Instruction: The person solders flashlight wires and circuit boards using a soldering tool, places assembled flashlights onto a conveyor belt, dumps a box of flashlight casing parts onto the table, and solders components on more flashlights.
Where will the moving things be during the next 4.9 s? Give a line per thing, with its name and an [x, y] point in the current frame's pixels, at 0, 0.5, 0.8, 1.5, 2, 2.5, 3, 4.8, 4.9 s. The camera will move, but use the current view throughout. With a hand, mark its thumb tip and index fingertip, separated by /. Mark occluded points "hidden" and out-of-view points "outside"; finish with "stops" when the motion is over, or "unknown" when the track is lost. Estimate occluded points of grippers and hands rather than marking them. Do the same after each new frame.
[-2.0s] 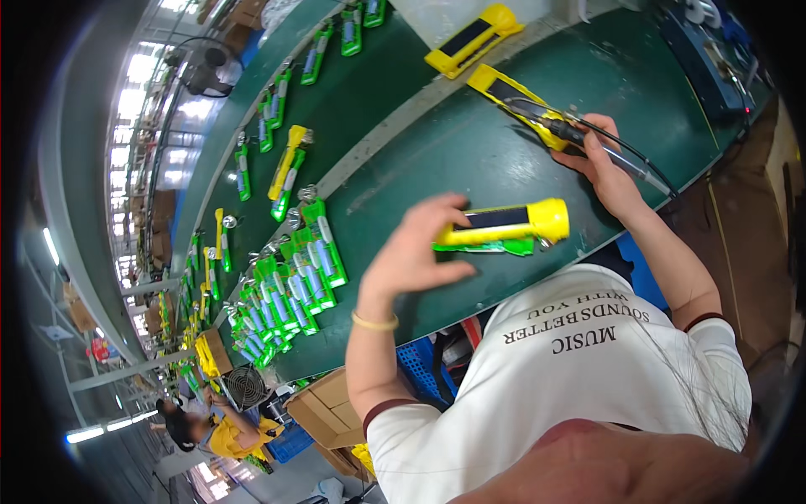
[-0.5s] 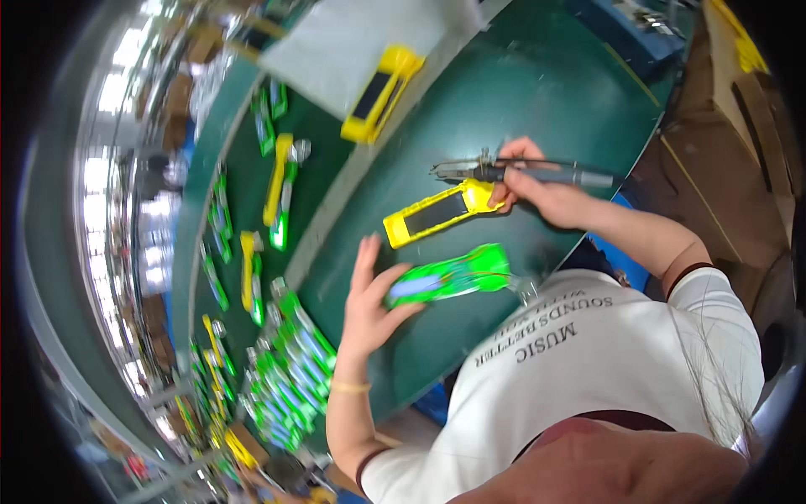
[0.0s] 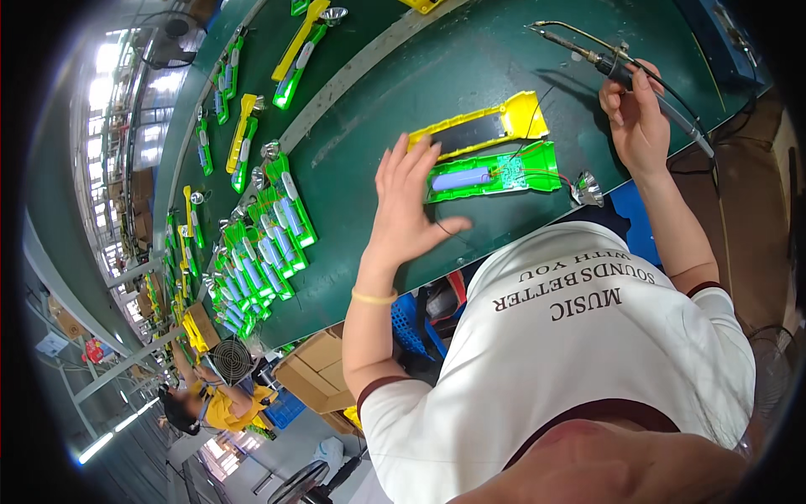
soldering iron with solder feeder: [626, 78] [597, 124] [591, 139] [597, 139] [602, 136] [606, 143] [605, 142] [612, 159] [618, 154]
green casing half with battery and circuit board: [491, 174] [475, 159] stops
left hand: [463, 211]/[439, 149] [474, 181]/[471, 170] [470, 178]/[466, 171] [471, 177]/[466, 170] [433, 196]/[428, 190] [451, 193]/[453, 182] [429, 209]/[434, 202] [489, 184]/[495, 175] [488, 185]/[494, 175]
right hand: [644, 75]/[627, 66] [588, 114]/[593, 109] [575, 139]/[585, 127] [585, 136]/[592, 127] [598, 126]/[604, 120] [604, 138]/[609, 129] [605, 134]/[609, 128] [597, 161]/[606, 147] [606, 152]/[612, 141]

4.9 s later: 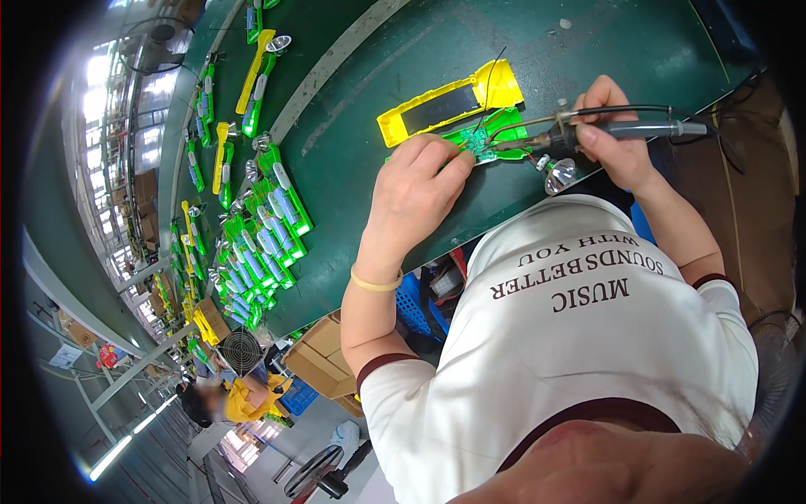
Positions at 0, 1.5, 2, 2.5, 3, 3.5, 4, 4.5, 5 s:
soldering iron with solder feeder: [594, 132] [575, 110] [567, 120] [569, 91] [572, 80] [513, 99] [491, 123] stops
yellow casing half with solar panel: [450, 105] [450, 105] [450, 105] [450, 105] [450, 105] [424, 134] stops
left hand: [460, 170]/[464, 161] [451, 139]/[451, 131] [452, 135]/[450, 130] [453, 131]/[451, 128] [430, 144]/[421, 136] [384, 139]/[381, 135] [395, 141]/[394, 134] [385, 142]/[386, 137] [391, 145]/[392, 137]
right hand: [581, 130]/[588, 118] [566, 104]/[576, 95] [549, 123]/[562, 108] [557, 90]/[558, 79] [558, 77]/[558, 68] [487, 101]/[505, 87] [463, 129]/[488, 112] stops

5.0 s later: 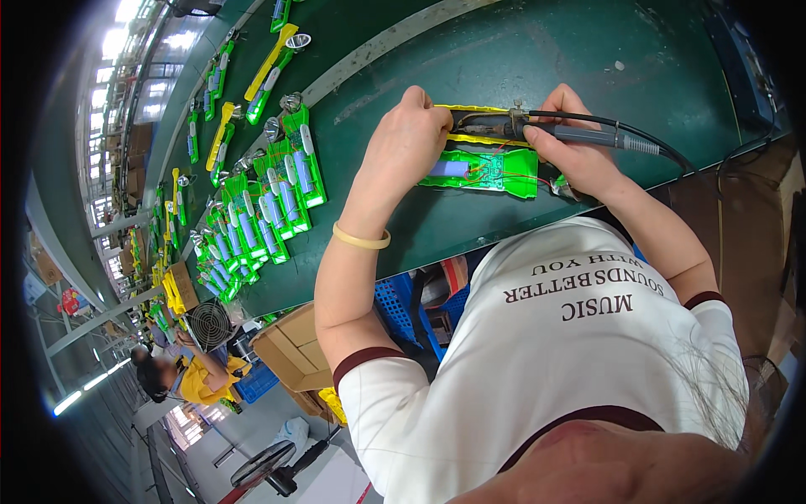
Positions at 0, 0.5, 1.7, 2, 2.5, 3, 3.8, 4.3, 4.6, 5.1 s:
soldering iron with solder feeder: [552, 131] [545, 127] [631, 147] [622, 157] [621, 162] [621, 164] [623, 164] [621, 163] [639, 134] [619, 132]
yellow casing half with solar panel: [485, 125] [486, 125] [525, 143] stops
left hand: [441, 132]/[443, 124] [439, 131]/[441, 124] [498, 142]/[494, 136] [508, 152]/[501, 149] [509, 153]/[506, 148] [506, 154]/[507, 144] [511, 156]/[512, 149] unknown
right hand: [527, 131]/[545, 123] [521, 127]/[541, 121] [627, 140]/[631, 135] [613, 154]/[621, 145] [606, 163]/[616, 151] [606, 167]/[617, 153] [605, 164]/[617, 152] [609, 163]/[622, 150] [637, 127]/[632, 119] [616, 121]/[607, 115]

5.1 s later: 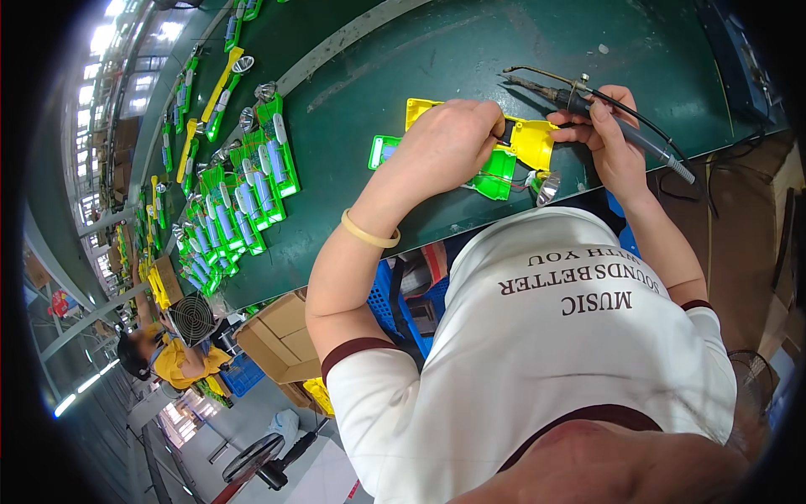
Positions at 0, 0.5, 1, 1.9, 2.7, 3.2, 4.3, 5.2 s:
soldering iron with solder feeder: [602, 116] [603, 120] [647, 110] [640, 101] [673, 122] [679, 125] [687, 120] [640, 136]
yellow casing half with solar panel: [496, 131] [482, 128] [476, 152] outside stops
green casing half with battery and circuit board: [471, 174] [471, 174] [462, 183] outside stops
green casing half with battery and circuit board: hidden hidden hidden outside [537, 45] [492, 11] [519, 116] [527, 110]
yellow casing half with solar panel: hidden hidden outside outside [526, 6] outside [504, 73] [506, 68]
yellow casing half with solar panel: hidden hidden hidden outside [546, 11] outside [500, 32] [500, 32]
left hand: [491, 138]/[491, 130] [461, 106]/[465, 85] [424, 175]/[432, 136] outside [503, 67]/[504, 29] [467, 44]/[449, 13] [388, 129]/[379, 106] [480, 135]/[464, 108]
right hand: [598, 104]/[589, 98] [597, 108]/[591, 99] [655, 107]/[643, 96] [643, 92]/[643, 90] [686, 118]/[675, 104] [691, 120]/[680, 105] [702, 125]/[691, 108] [647, 134]/[642, 116]

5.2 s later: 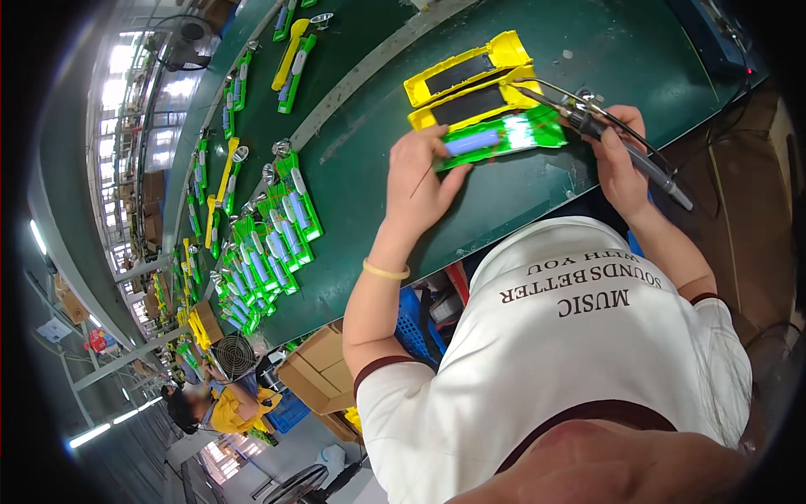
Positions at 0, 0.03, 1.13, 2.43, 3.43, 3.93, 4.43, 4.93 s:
left hand: [462, 169]/[441, 149] [455, 169]/[434, 153] [465, 145]/[462, 137] [476, 138]/[469, 133] [483, 133]/[476, 128] [474, 150]/[470, 141] [479, 145]/[497, 130] [479, 143]/[503, 127]
right hand: [609, 133]/[605, 116] [603, 128]/[599, 112] [572, 128]/[585, 125] [579, 129]/[593, 123] [595, 116]/[604, 112] [599, 114]/[608, 113] [597, 121]/[607, 117] [589, 122]/[601, 117]

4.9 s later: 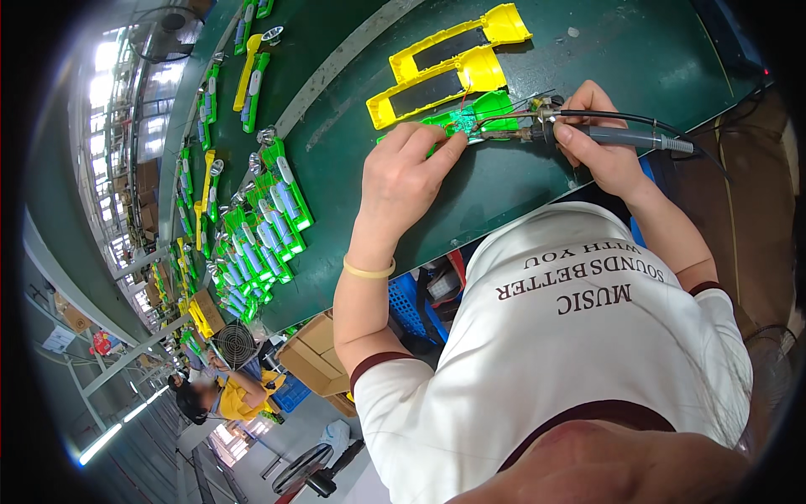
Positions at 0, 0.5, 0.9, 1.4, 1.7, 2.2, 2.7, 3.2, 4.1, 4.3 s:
soldering iron with solder feeder: [582, 134] [610, 120] [640, 103] [633, 90] [608, 87] [589, 75] [580, 76] [617, 59] [575, 61] [580, 62]
green casing half with battery and circuit board: [456, 123] [456, 123] [456, 123] [462, 117] [472, 145] stops
yellow casing half with solar panel: [435, 89] [435, 89] [435, 89] [449, 75] [464, 98] [483, 103] [483, 103] [483, 103] [473, 104] [471, 105]
left hand: [439, 153]/[462, 138] [449, 148]/[461, 134] [483, 103]/[482, 93] [450, 88]/[446, 83] [475, 110]/[472, 104] [475, 109]/[474, 106] [477, 110]/[476, 107] [480, 106]/[476, 105] [462, 134]/[454, 126] [426, 132]/[417, 113]
right hand: [555, 130]/[572, 123] [610, 107]/[610, 109] [650, 92]/[642, 95] [633, 76]/[630, 79] [597, 75]/[606, 76] [569, 80]/[586, 68] [556, 84]/[575, 66] [592, 53]/[599, 46] [552, 57]/[552, 45] [558, 60]/[560, 46]

